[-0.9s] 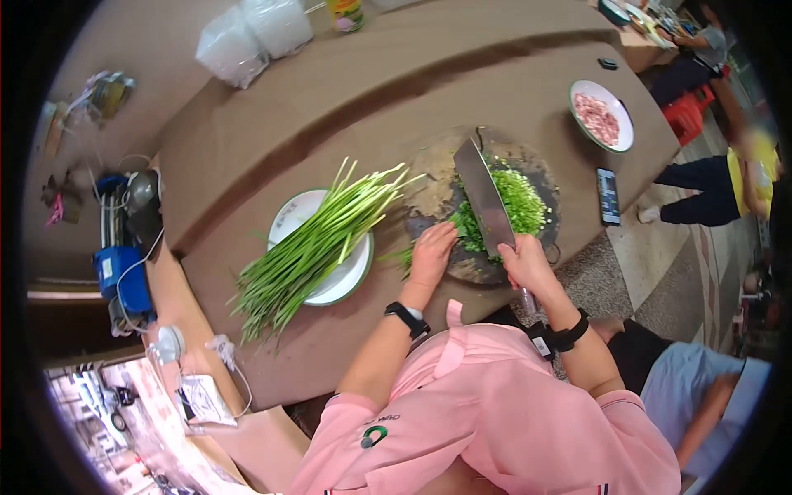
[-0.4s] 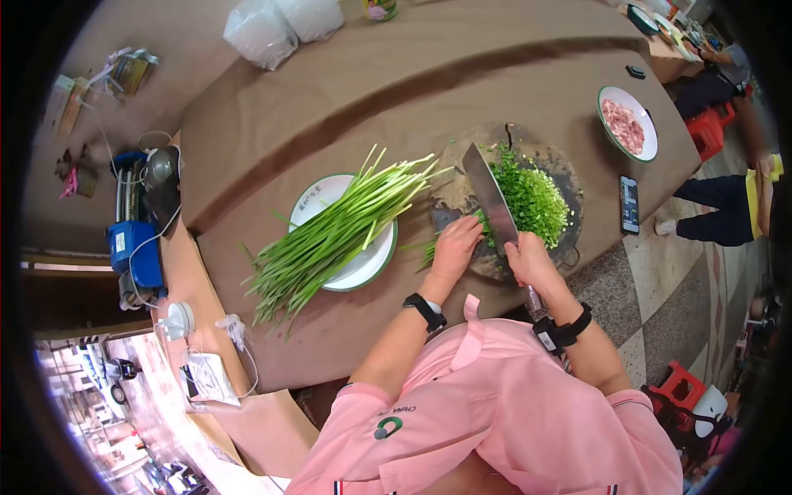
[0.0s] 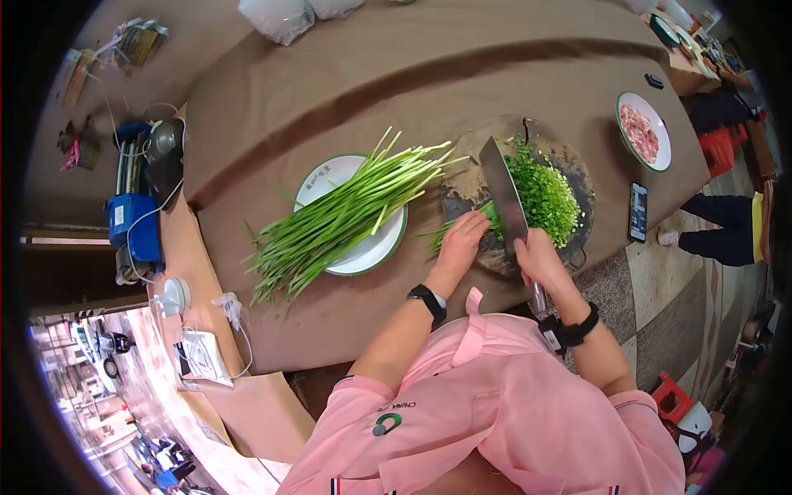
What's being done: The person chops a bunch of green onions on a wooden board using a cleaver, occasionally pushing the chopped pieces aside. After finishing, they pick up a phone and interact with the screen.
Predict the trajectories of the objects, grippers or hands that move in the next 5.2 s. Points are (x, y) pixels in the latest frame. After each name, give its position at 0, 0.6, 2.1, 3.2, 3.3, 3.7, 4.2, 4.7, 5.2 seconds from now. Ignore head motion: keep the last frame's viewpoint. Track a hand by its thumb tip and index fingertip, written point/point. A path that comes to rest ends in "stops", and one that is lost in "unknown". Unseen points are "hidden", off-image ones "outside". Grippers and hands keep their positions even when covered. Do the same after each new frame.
steel cleaver: (506, 202) (510, 192) (490, 173) (504, 177) (503, 192) (485, 180) (499, 197) (485, 173) (503, 199)
left hand: (481, 233)/(486, 223) (487, 233)/(492, 224) (477, 236)/(486, 223) (480, 230)/(486, 219) (481, 229)/(486, 219) (481, 231)/(487, 221) (476, 227)/(481, 221) (472, 234)/(481, 223) (473, 220)/(474, 211)
right hand: (513, 240)/(518, 256) (520, 235)/(526, 248) (499, 212)/(506, 227) (516, 219)/(519, 234) (516, 236)/(520, 252) (497, 222)/(502, 235) (511, 239)/(517, 254) (497, 212)/(501, 226) (515, 244)/(519, 261)

